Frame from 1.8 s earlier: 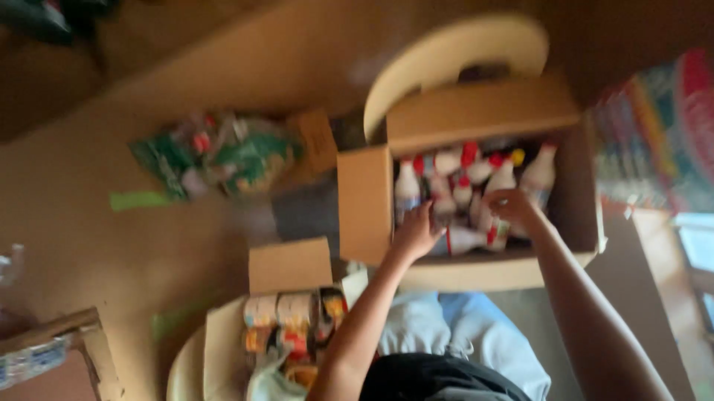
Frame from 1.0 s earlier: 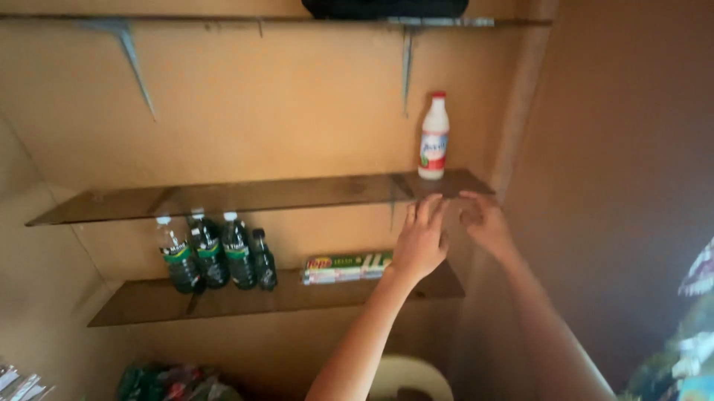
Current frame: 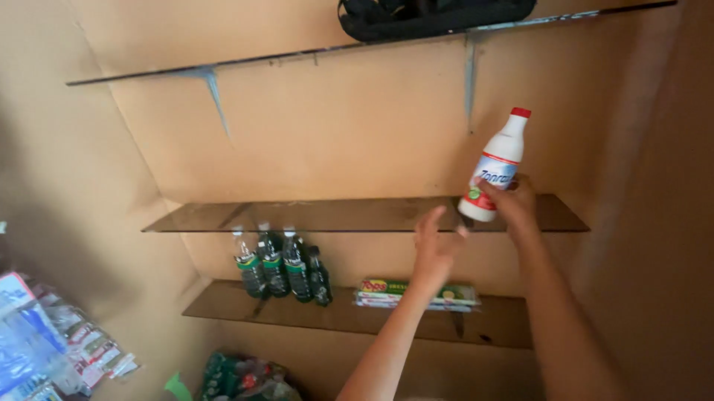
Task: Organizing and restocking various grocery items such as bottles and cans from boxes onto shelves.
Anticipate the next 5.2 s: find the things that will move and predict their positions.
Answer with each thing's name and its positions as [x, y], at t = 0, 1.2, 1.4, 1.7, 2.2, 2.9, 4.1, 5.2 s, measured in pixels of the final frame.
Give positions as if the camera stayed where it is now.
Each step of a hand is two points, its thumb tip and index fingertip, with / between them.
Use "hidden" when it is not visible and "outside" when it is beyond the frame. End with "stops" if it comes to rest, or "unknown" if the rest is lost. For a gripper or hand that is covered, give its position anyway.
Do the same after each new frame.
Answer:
white Zonrox bleach bottle: [495, 167] outside outside stops
small green bottle with dark cap: [319, 277] [319, 277] [319, 277] [319, 277] [319, 277] [376, 327] outside outside
left hand: [464, 236]/[440, 209] outside outside outside outside outside outside outside
right hand: [480, 184]/[491, 180] outside outside outside outside [388, 356]/[409, 338] outside outside

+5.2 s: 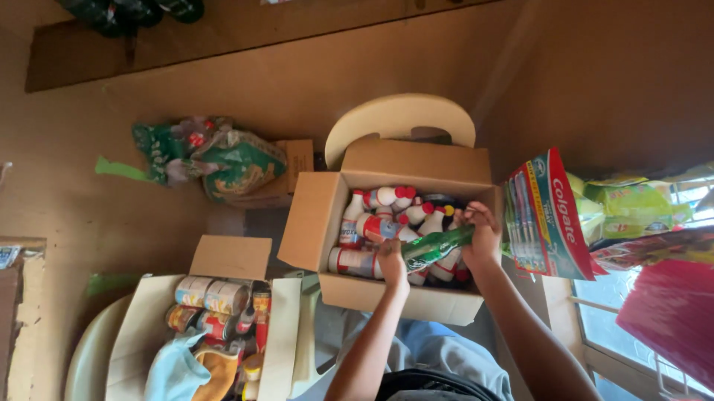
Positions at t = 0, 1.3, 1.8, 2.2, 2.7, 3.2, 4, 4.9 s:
small green bottle with dark cap: [436, 246] hidden hidden hidden hidden [478, 158] stops
large dark green bottle: [181, 7] [181, 7] [181, 7] [223, 14] [361, 96] [517, 227] [507, 259] [507, 259]
left hand: [396, 239]/[402, 243] [389, 209]/[390, 200] [273, 82]/[274, 70] [270, 124]/[274, 115] [308, 123]/[341, 116] [475, 235]/[482, 234] [465, 236]/[465, 225] [251, 100]/[241, 91]
right hand: [471, 213]/[470, 207] [394, 199]/[386, 201] [259, 33]/outside [246, 34]/outside [372, 84]/[383, 59] [531, 197]/[550, 190] [469, 243]/[479, 212] [269, 85]/[279, 47]

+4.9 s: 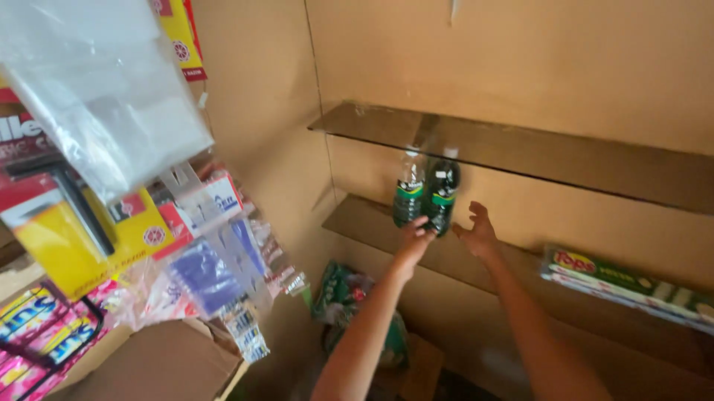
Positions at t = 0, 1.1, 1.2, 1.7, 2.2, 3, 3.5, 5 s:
large dark green bottle: [442, 194] [596, 339] [625, 375] outside outside hidden hidden outside
partly filled green bottle: [409, 189] [409, 189] [409, 189] hidden hidden [414, 212] [398, 176] outside
left hand: [435, 231]/[426, 219] [499, 306]/[527, 318] [534, 344]/[555, 357] outside outside [430, 235]/[400, 217] [411, 187]/[395, 173] outside
right hand: [453, 226]/[474, 203] [631, 335]/[655, 310] [666, 370]/[685, 349] outside outside [439, 286]/[438, 253] [418, 242]/[420, 210] outside

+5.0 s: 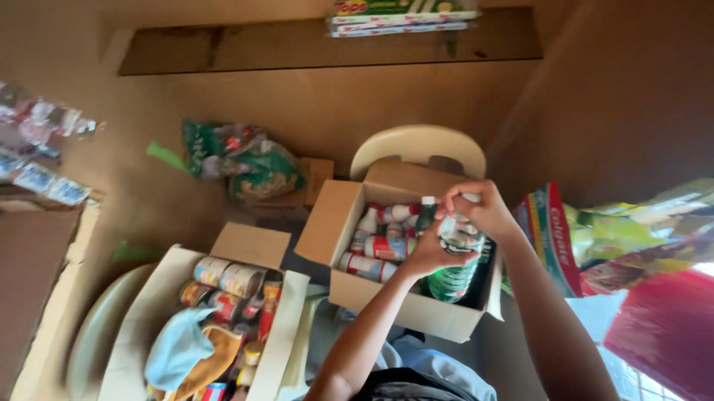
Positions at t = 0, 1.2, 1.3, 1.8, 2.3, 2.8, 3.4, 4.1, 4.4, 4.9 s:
partly filled green bottle: [456, 252] [388, 200] [384, 192] [391, 158] stops
green Tops detergent bar: [402, 7] [402, 7] [402, 7] [402, 7] outside outside [421, 53] [439, 188] [403, 174] [407, 160]
left hand: [473, 258]/[468, 221] [384, 219]/[390, 185] [385, 208]/[392, 185] [384, 66]/[373, 31] [375, 50]/[363, 24] [390, 43]/[378, 0] [392, 98]/[393, 63] [402, 240]/[399, 223] [394, 233]/[384, 210] [401, 207]/[396, 183]
right hand: [451, 201]/[452, 211] [387, 239]/[386, 229] [387, 226]/[390, 214] [395, 47]/[395, 19] [401, 5]/outside [417, 36]/[408, 6] [462, 91]/[463, 52] [444, 196]/[429, 190] [406, 187]/[394, 179] [417, 161]/[405, 148]

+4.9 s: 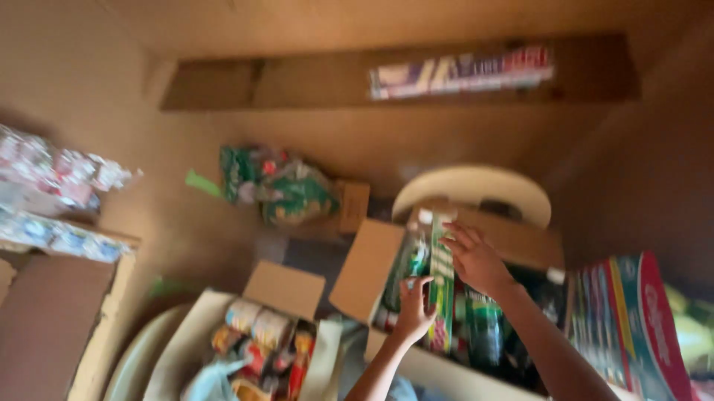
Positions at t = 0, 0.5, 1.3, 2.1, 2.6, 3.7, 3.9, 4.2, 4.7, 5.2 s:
large dark green bottle: [483, 323] [483, 323] [483, 323] [483, 323] [483, 323] [483, 323] [483, 323] [483, 323] [476, 299] [477, 305]
green Tops detergent bar: [441, 281] [431, 264] stops
purple Tops detergent bar: [461, 71] [470, 84] [487, 184] [460, 276] [471, 274] [451, 270] stops
blue Tops detergent bar: [462, 86] [462, 86] [462, 86] [462, 86] [462, 86] [478, 110] [488, 155] [473, 245] [453, 262] [457, 272]
left hand: [436, 301]/[430, 273] [422, 137]/[425, 129] [463, 213]/[470, 207] [449, 318]/[442, 298] [462, 259]/[452, 225] [451, 157]/[432, 135] [458, 204]/[441, 173] [443, 295]/[433, 260] [438, 316]/[425, 293] [435, 321]/[422, 288]
right hand: [456, 254]/[442, 238] [463, 87]/[456, 55] [489, 203]/[462, 191] [452, 314]/[444, 289] [467, 248]/[456, 232] [489, 158]/[496, 140] [487, 163]/[478, 162] [467, 256]/[465, 250] [460, 285]/[504, 265] [477, 314]/[481, 290]

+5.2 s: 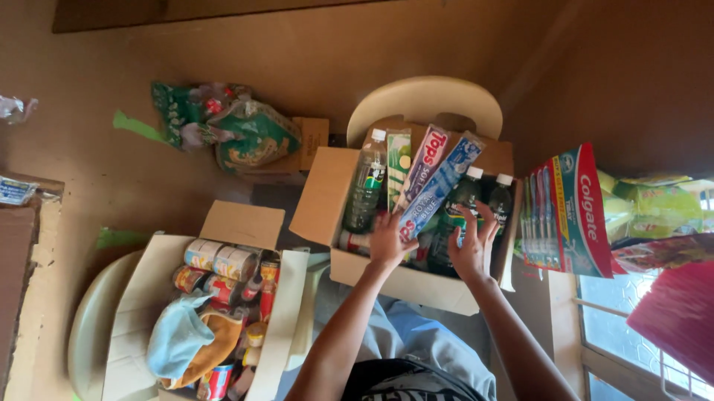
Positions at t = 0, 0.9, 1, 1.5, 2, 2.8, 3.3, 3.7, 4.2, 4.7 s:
large dark green bottle: [456, 221] [478, 233] [478, 233] [478, 233] [478, 233] hidden hidden hidden hidden hidden
blue Tops detergent bar: [436, 192] [440, 196] [439, 198] [434, 202] [433, 256] hidden hidden hidden hidden hidden
light blue cloth: [177, 338] [177, 338] [177, 338] [177, 338] [177, 338] [210, 339] [212, 349] [224, 323] [226, 314] [216, 326]
left hand: [416, 243]/[400, 213] [417, 242]/[407, 219] [413, 240]/[407, 223] [410, 243]/[405, 229] [356, 306]/[351, 289] outside outside outside outside outside
right hand: [460, 231]/[463, 207] [425, 249]/[416, 221] [427, 252]/[416, 224] [425, 258]/[414, 231] [364, 284]/[356, 261] [211, 384]/[189, 379] [180, 400]/[165, 390] [182, 319]/[172, 318] [203, 298]/[184, 299] [227, 298]/[209, 302]

